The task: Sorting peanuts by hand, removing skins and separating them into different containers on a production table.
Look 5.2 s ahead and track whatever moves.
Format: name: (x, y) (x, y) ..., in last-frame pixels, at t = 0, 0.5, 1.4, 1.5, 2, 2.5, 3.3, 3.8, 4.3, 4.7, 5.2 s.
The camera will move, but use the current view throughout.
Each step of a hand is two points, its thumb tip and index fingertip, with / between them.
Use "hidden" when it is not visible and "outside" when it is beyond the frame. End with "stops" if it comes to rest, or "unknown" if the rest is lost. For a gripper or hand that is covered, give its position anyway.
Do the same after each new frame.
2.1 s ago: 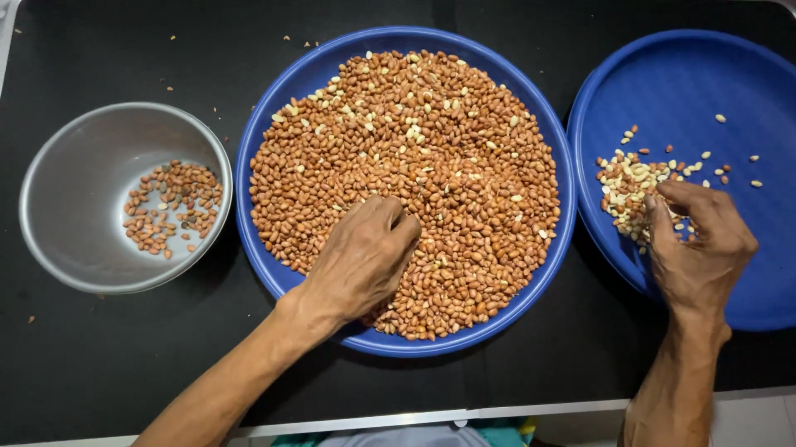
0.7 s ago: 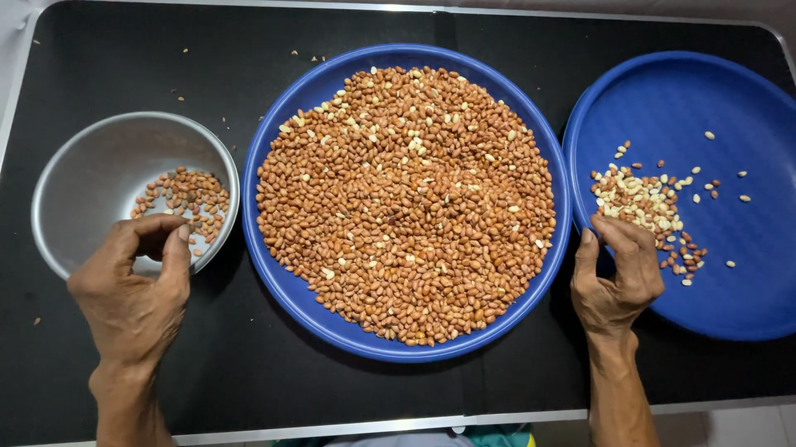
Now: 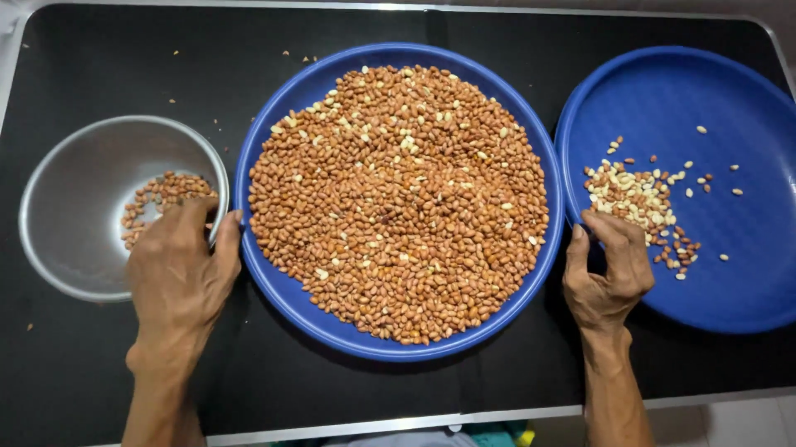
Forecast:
left hand: (233, 215)/(217, 208) (327, 241)/(327, 222) (165, 217)/(157, 213) (183, 213)/(169, 199) (394, 275)/(387, 268) (349, 263)/(357, 257) (382, 276)/(377, 269) (337, 262)/(339, 260) (379, 271)/(376, 268) (197, 225)/(205, 212) (321, 221)/(321, 221)
right hand: (585, 223)/(587, 215) (578, 224)/(583, 214) (569, 226)/(571, 219) (569, 226)/(572, 217) (567, 228)/(570, 219) (564, 225)/(566, 221) (568, 230)/(569, 218) (565, 229)/(568, 220) (566, 227)/(569, 218) (567, 228)/(568, 217) (551, 211)/(550, 204)

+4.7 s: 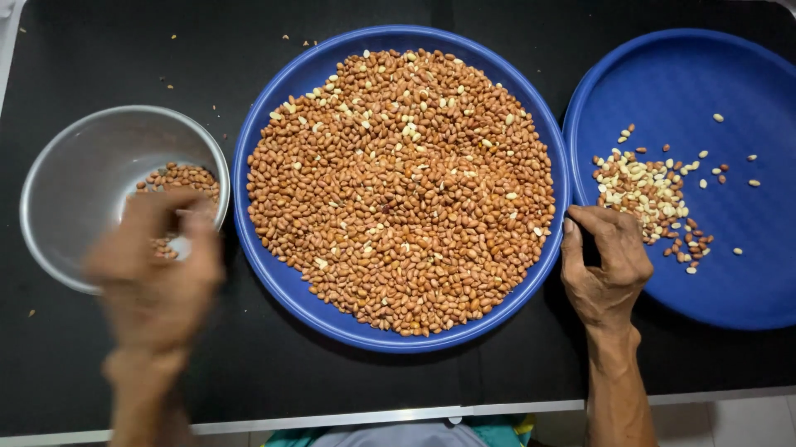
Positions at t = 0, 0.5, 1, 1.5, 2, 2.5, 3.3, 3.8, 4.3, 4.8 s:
handful of peanuts: hidden hidden hidden hidden hidden hidden hidden (392, 106) (416, 166) hidden
left hand: (192, 212)/(200, 199) (319, 209)/(319, 210) (326, 206)/(331, 212) (322, 207)/(324, 211) (328, 207)/(331, 215) (329, 209)/(331, 217) (331, 152)/(323, 145) (381, 95)/(367, 101) (410, 142)/(410, 148) (368, 209)/(397, 193)
right hand: (572, 220)/(574, 208) (556, 201)/(556, 194) (503, 197)/(497, 185) (614, 189)/(606, 176) (513, 215)/(507, 208) (535, 206)/(529, 198) (469, 115)/(465, 113) (405, 98)/(400, 93) (424, 117)/(420, 132) (448, 231)/(432, 220)

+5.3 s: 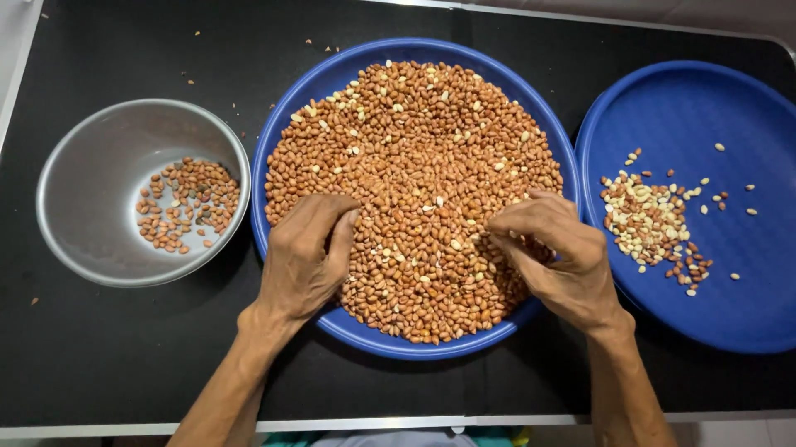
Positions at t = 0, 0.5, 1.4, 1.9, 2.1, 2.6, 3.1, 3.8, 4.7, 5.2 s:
right hand: (490, 240)/(487, 225) (470, 246)/(475, 203) (454, 248)/(448, 239) (531, 243)/(536, 230) (665, 223)/(672, 211) (513, 274)/(512, 256) (494, 275)/(500, 257) (481, 273)/(486, 251) (489, 284)/(495, 266) (488, 274)/(486, 266)

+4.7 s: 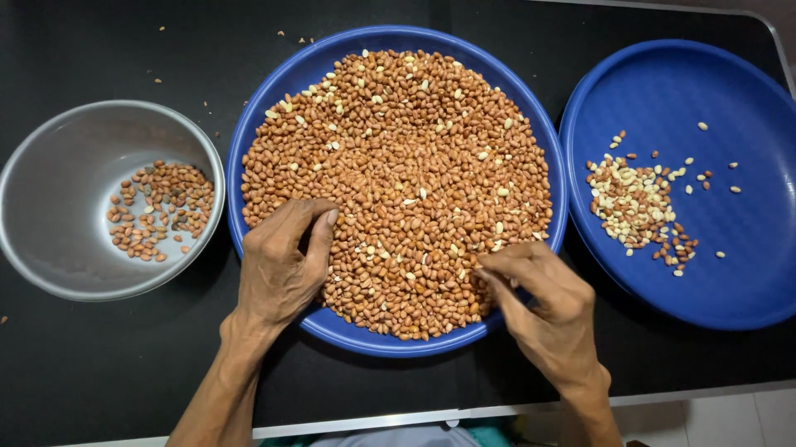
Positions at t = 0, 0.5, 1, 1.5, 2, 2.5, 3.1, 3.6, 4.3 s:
reddish-brown peanut: hidden hidden hidden hidden hidden hidden (484, 272) (602, 262) (752, 250)
left hand: (329, 214)/(335, 212) (330, 215)/(336, 213) (330, 214)/(336, 213) (330, 217)/(336, 213) (330, 215)/(334, 213) (331, 214)/(335, 210) (436, 279)/(429, 270) (436, 267)/(434, 280) (156, 198)/(153, 188)
right hand: (475, 278)/(479, 259) (474, 267)/(471, 259) (655, 204)/(668, 195) (477, 274)/(477, 261) (487, 268)/(490, 268) (463, 291)/(460, 267) (484, 278)/(486, 269) (645, 216)/(661, 202) (515, 256)/(517, 251)

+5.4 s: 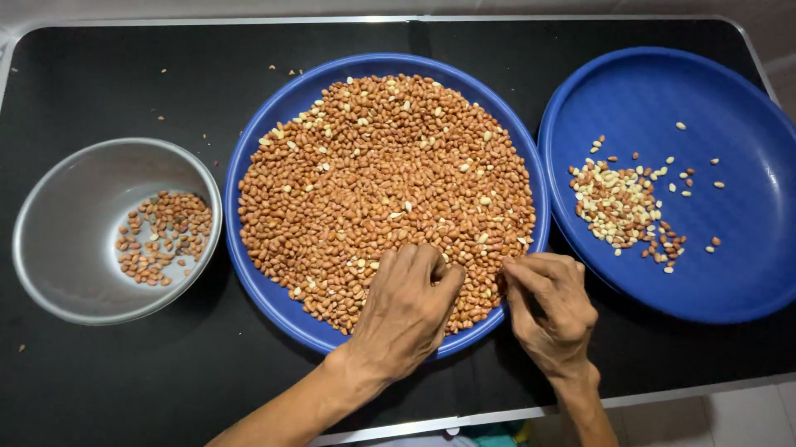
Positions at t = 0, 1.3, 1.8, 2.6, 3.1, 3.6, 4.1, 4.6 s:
left hand: (440, 280)/(444, 284) (328, 260)/(331, 249) (420, 279)/(430, 289) (431, 286)/(443, 279) (123, 215)/(124, 204) (345, 257)/(341, 254) (345, 259)/(344, 263) (344, 259)/(347, 261)
right hand: (505, 271)/(507, 264) (493, 273)/(495, 267) (495, 273)/(497, 264) (495, 272)/(490, 265) (490, 247)/(496, 225) (505, 241)/(508, 240) (453, 279)/(458, 253) (442, 261)/(440, 260)

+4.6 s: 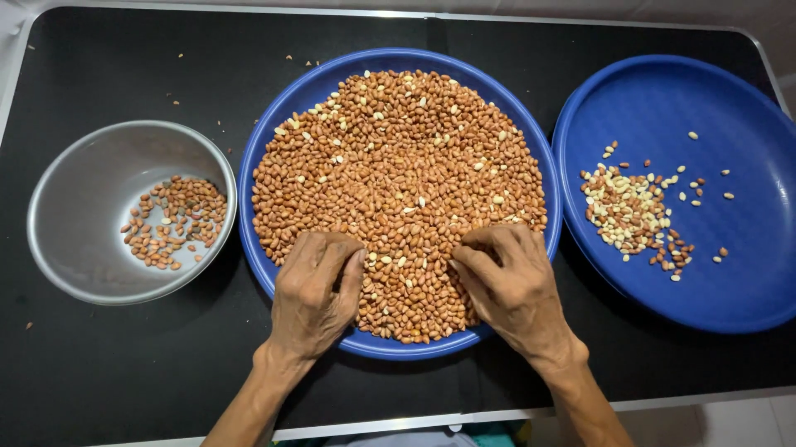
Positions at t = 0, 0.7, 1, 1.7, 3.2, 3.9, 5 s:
right hand: (457, 257)/(455, 256) (488, 280)/(491, 260) (469, 274)/(470, 255) (480, 270)/(483, 258) (504, 254)/(513, 245) (499, 303)/(501, 281) (597, 249)/(620, 237)

